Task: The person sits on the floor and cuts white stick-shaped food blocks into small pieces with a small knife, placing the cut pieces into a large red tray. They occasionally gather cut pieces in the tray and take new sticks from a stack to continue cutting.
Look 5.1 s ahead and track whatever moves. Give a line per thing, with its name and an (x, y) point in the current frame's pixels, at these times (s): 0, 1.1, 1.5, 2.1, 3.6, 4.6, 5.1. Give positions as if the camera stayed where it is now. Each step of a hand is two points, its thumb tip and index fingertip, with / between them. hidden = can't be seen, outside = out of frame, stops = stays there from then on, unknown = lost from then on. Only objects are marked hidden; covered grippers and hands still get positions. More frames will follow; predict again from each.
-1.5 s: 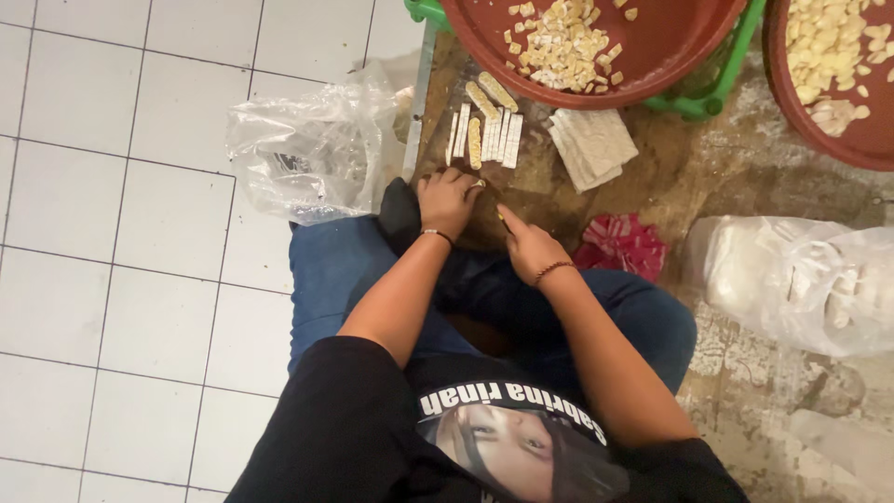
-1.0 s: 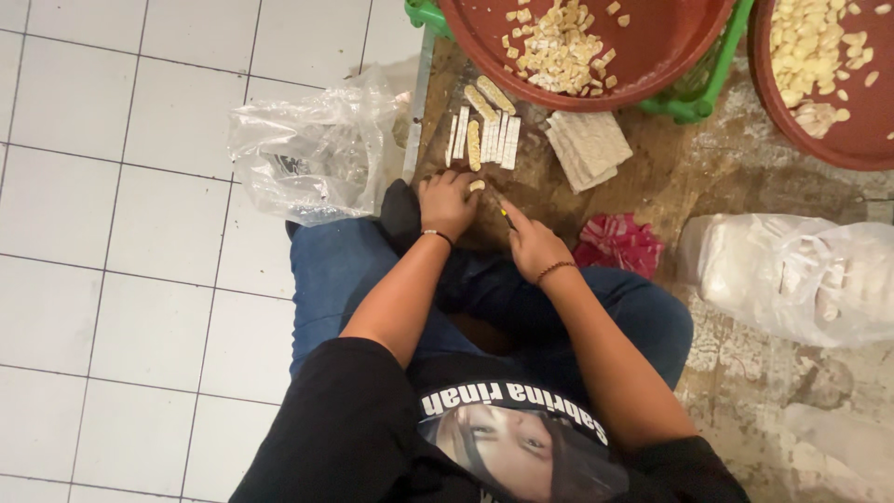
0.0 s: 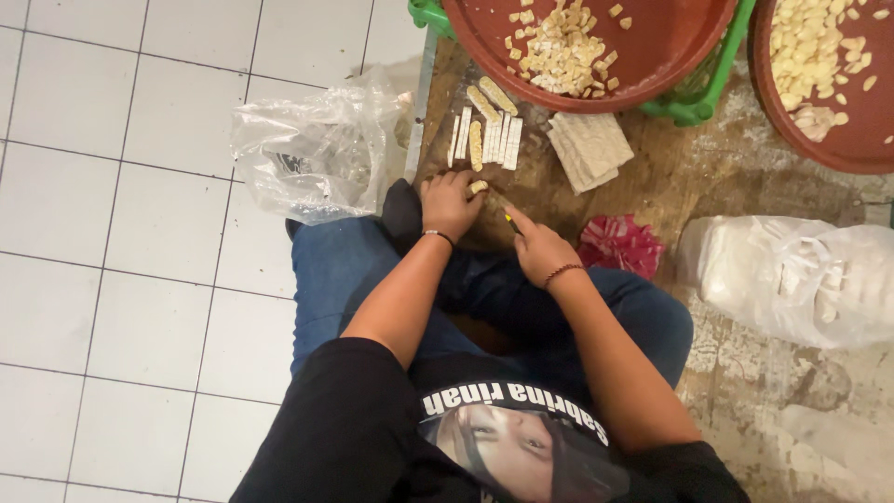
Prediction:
yellow and black utility knife: (508, 218) (506, 225) (497, 215) (494, 213) (494, 215) (501, 205) (491, 210)
right hand: (517, 239)/(509, 206) (516, 243)/(507, 214) (506, 236)/(497, 202) (503, 232)/(495, 201) (502, 235)/(494, 204) (509, 227)/(500, 193) (501, 232)/(491, 200)

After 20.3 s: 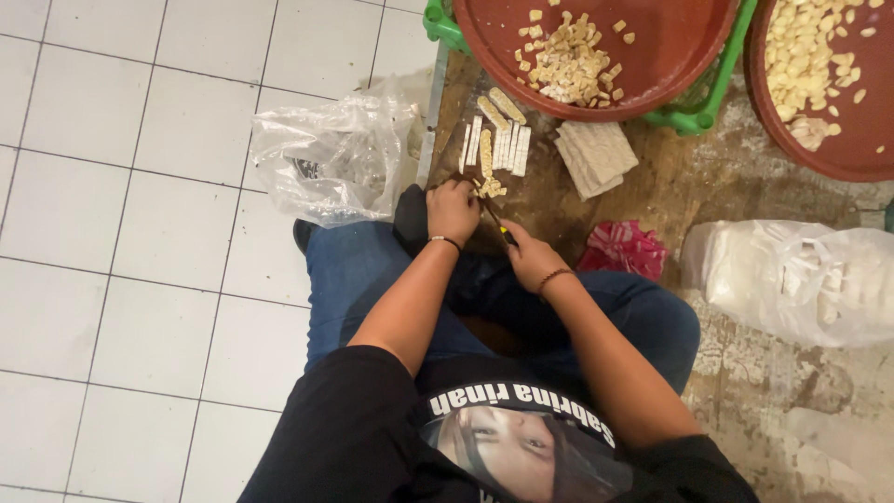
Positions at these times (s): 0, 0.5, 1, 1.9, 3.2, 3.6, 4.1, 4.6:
yellow and black utility knife: (503, 231) (494, 214) (494, 224) (491, 218) (487, 220) (500, 233) (535, 205) (513, 210)
left hand: (475, 196)/(474, 188) (476, 198)/(473, 188) (474, 197)/(473, 190) (474, 197)/(470, 189) (468, 196)/(466, 188) (468, 192)/(466, 185) (480, 208)/(472, 169) (478, 196)/(477, 181)
right hand: (509, 247)/(505, 219) (501, 234)/(494, 201) (500, 241)/(494, 211) (496, 236)/(490, 206) (494, 238)/(488, 208) (504, 247)/(497, 217) (540, 222)/(539, 192) (514, 228)/(512, 194)

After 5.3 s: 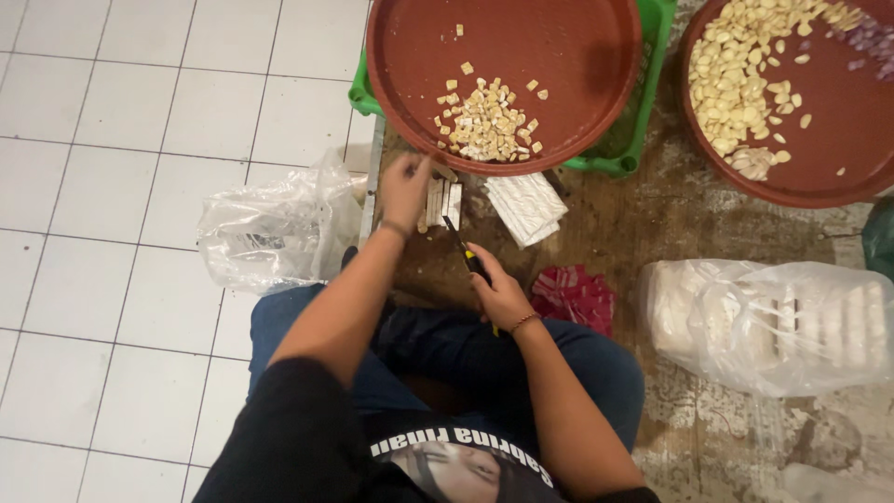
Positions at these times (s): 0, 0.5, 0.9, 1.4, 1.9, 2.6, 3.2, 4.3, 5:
yellow and black utility knife: (471, 257) (466, 259) (462, 264) (460, 262) (468, 254) (492, 257) (478, 273) (485, 258) (484, 260)
handful of cut tempeh pieces: (415, 166) (455, 102) hidden hidden hidden hidden hidden hidden hidden
left hand: (430, 157)/(426, 168) (482, 112)/(454, 81) (475, 128)/(475, 95) (490, 145)/(502, 123) (419, 178)/(415, 149) (440, 76)/(448, 54) (450, 78)/(454, 72) (457, 221)/(465, 212) (460, 223)/(469, 221)
right hand: (472, 279)/(470, 244) (467, 282)/(466, 247) (463, 286)/(461, 251) (459, 285)/(458, 251) (465, 276)/(468, 240) (477, 270)/(485, 248) (462, 286)/(464, 272) (482, 267)/(482, 231) (481, 268)/(481, 229)

